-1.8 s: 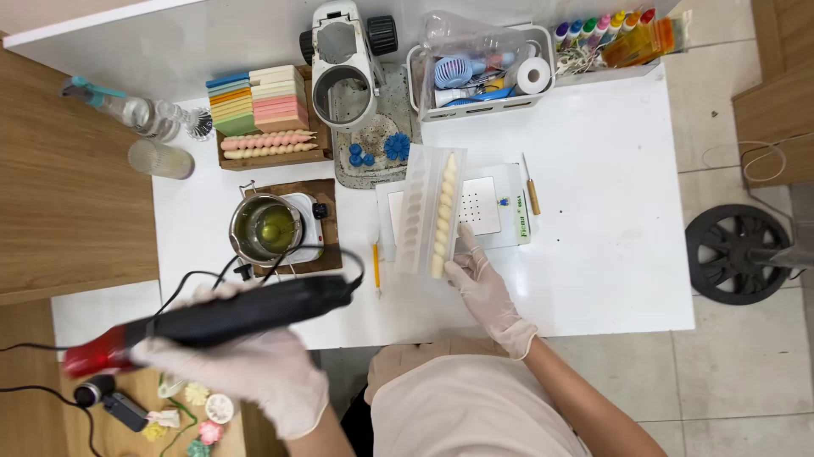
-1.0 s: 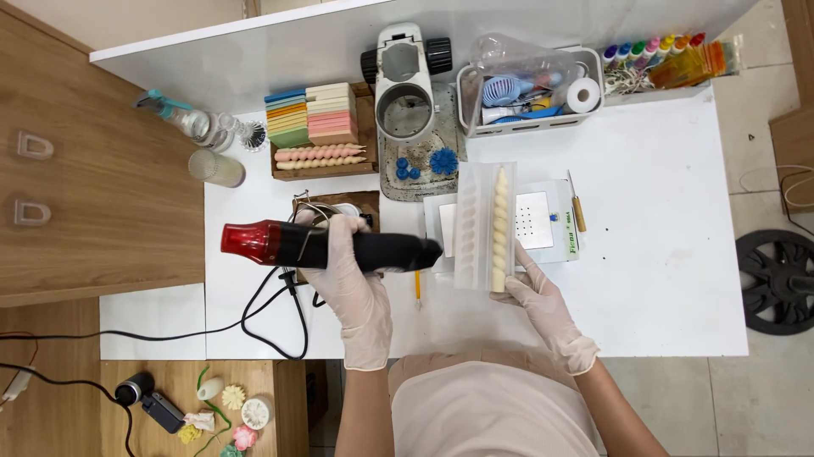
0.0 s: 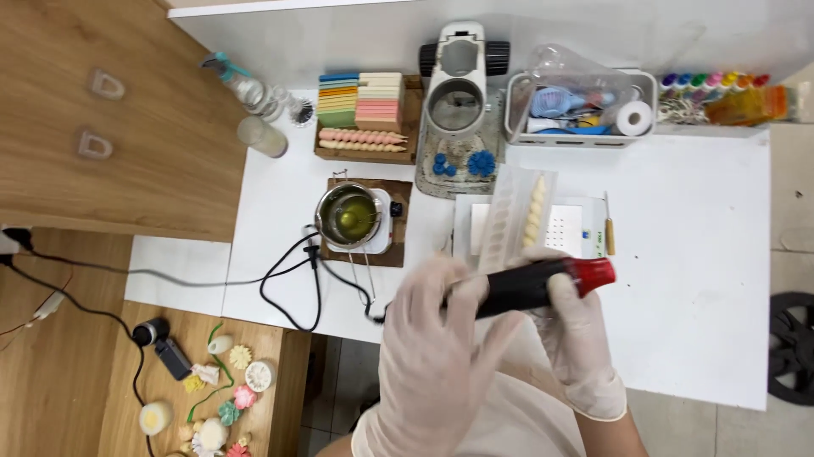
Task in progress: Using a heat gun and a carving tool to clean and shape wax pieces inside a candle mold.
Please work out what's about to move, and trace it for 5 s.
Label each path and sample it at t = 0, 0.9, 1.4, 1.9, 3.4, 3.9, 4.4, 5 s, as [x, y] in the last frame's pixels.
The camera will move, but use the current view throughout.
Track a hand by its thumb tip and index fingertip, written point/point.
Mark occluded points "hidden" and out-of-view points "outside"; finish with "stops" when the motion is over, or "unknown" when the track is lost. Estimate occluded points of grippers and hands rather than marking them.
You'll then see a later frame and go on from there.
black heat gun with red nozzle: [509, 289] [419, 222] [455, 186] [477, 183] [519, 211] [568, 190] [574, 187] [578, 182]
left hand: [519, 332]/[485, 293] [433, 212]/[388, 180] [432, 161]/[417, 141] [464, 157]/[438, 138] [534, 204]/[499, 185] [604, 203]/[589, 169] [610, 201]/[594, 168] [613, 197]/[600, 164]
right hand: [545, 280]/[529, 259] [494, 313]/[459, 311] [577, 282]/[555, 281] [574, 283]/[557, 286] [576, 286]/[560, 288] stops

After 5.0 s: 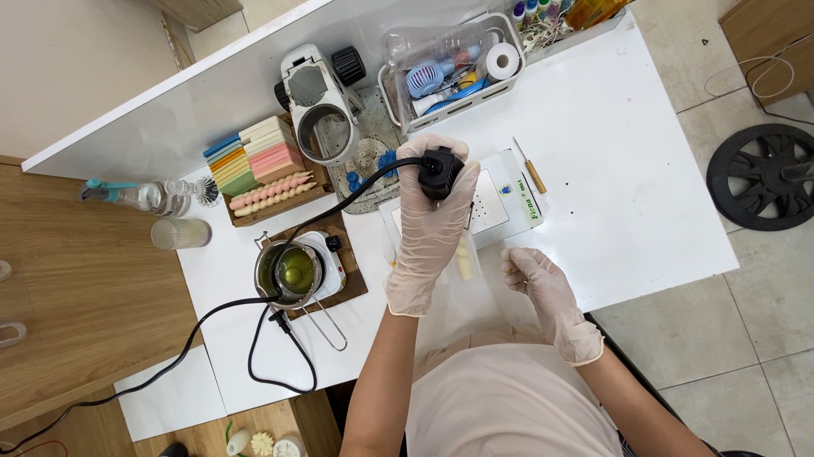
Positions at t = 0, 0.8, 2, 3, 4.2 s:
black heat gun with red nozzle: [439, 174] [376, 183] outside [299, 371] [312, 352]
left hand: [477, 173]/[448, 150] [395, 167]/[317, 121] outside [285, 417]/[253, 427] [327, 397]/[317, 378]
right hand: [518, 253]/[505, 259] [518, 253]/[505, 260] [363, 343]/[365, 350] [346, 370]/[341, 361] [339, 362]/[329, 364]

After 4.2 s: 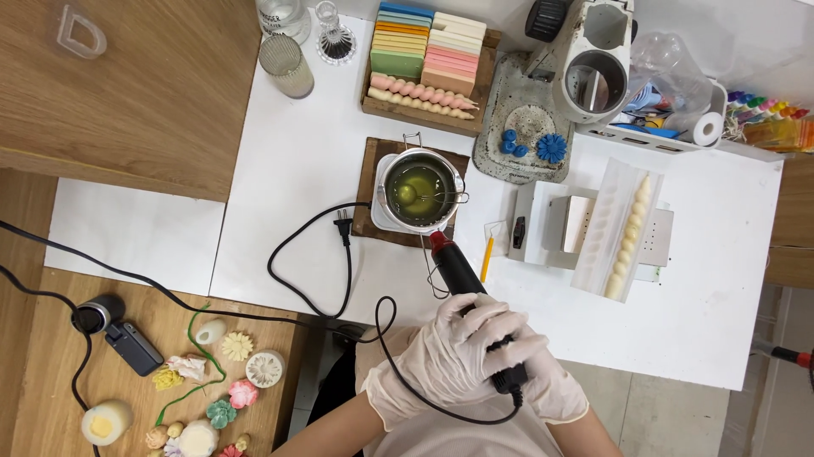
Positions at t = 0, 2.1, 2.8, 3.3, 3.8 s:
black heat gun with red nozzle: [477, 308] [530, 301] [512, 308] [507, 303] [506, 304]
right hand: [491, 330]/[470, 325] [537, 285]/[506, 292] [521, 289]/[491, 292] stops

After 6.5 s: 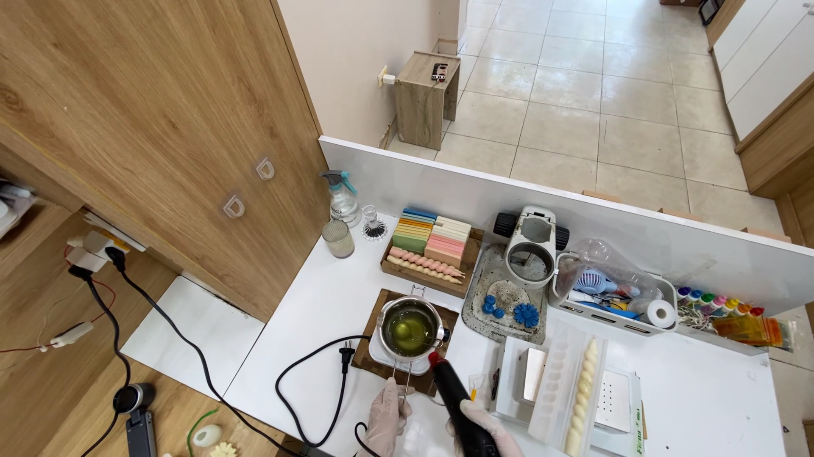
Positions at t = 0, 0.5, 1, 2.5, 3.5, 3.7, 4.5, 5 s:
black heat gun with red nozzle: hidden [466, 428] [463, 428] [467, 424] [457, 435] [456, 428] stops
left hand: [390, 379]/[411, 391] [393, 382]/[412, 395] [392, 376]/[409, 389] [389, 379]/[407, 395] [413, 385]/[435, 398] [415, 387]/[437, 395] [415, 395]/[433, 404] [413, 396]/[432, 400]

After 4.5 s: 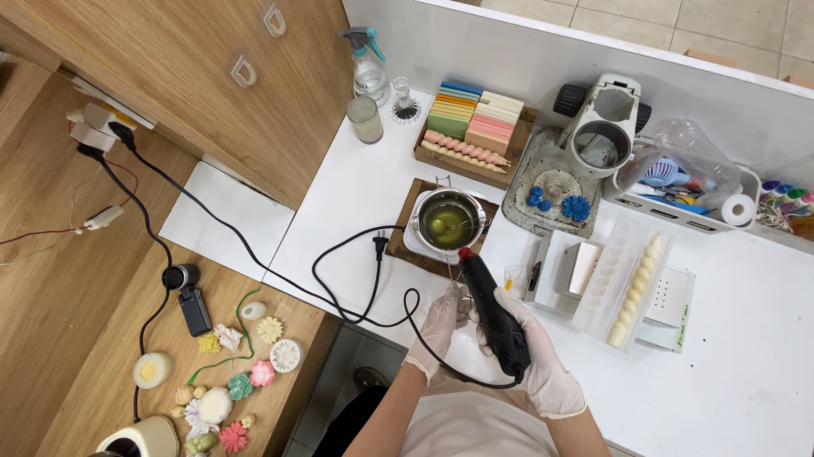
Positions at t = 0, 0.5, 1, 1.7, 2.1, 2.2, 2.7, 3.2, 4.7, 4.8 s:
left hand: [451, 287]/[469, 296] [451, 287]/[469, 292] [452, 289]/[469, 294] [477, 309]/[480, 322] [473, 307]/[479, 328] [473, 306]/[479, 329] [473, 310]/[475, 328] [466, 312]/[467, 327] [458, 302]/[476, 320] [452, 300]/[470, 313]
right hand: [504, 293]/[478, 303] [505, 294]/[479, 301] [503, 293]/[476, 301] [497, 295]/[470, 309] [494, 297]/[469, 310] [494, 297]/[469, 311] [490, 295]/[466, 307] [492, 293]/[466, 302] [522, 291]/[497, 299] [521, 290]/[495, 301]

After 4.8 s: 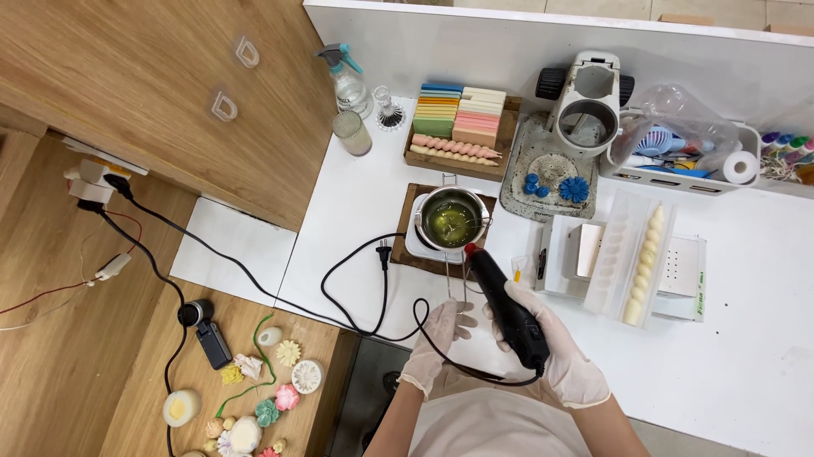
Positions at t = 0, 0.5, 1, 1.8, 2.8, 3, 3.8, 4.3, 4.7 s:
black heat gun with red nozzle: [506, 308] [527, 294] [525, 296] [540, 294] [535, 284] [533, 283] [532, 281] [535, 278] [534, 273]
left hand: [451, 300]/[472, 310] [430, 293]/[449, 294] [422, 289]/[439, 290] [396, 281]/[409, 279] [384, 263]/[401, 260] [384, 262]/[402, 259] [386, 262]/[404, 260] [379, 236]/[392, 231] [379, 205]/[394, 203]
right hand: [515, 283]/[491, 297] [536, 272]/[510, 286] [533, 272]/[508, 288] [546, 274]/[522, 290] [542, 262]/[520, 280] [542, 263]/[522, 281] [539, 257]/[520, 281] [543, 257]/[524, 274] [538, 252]/[524, 274]

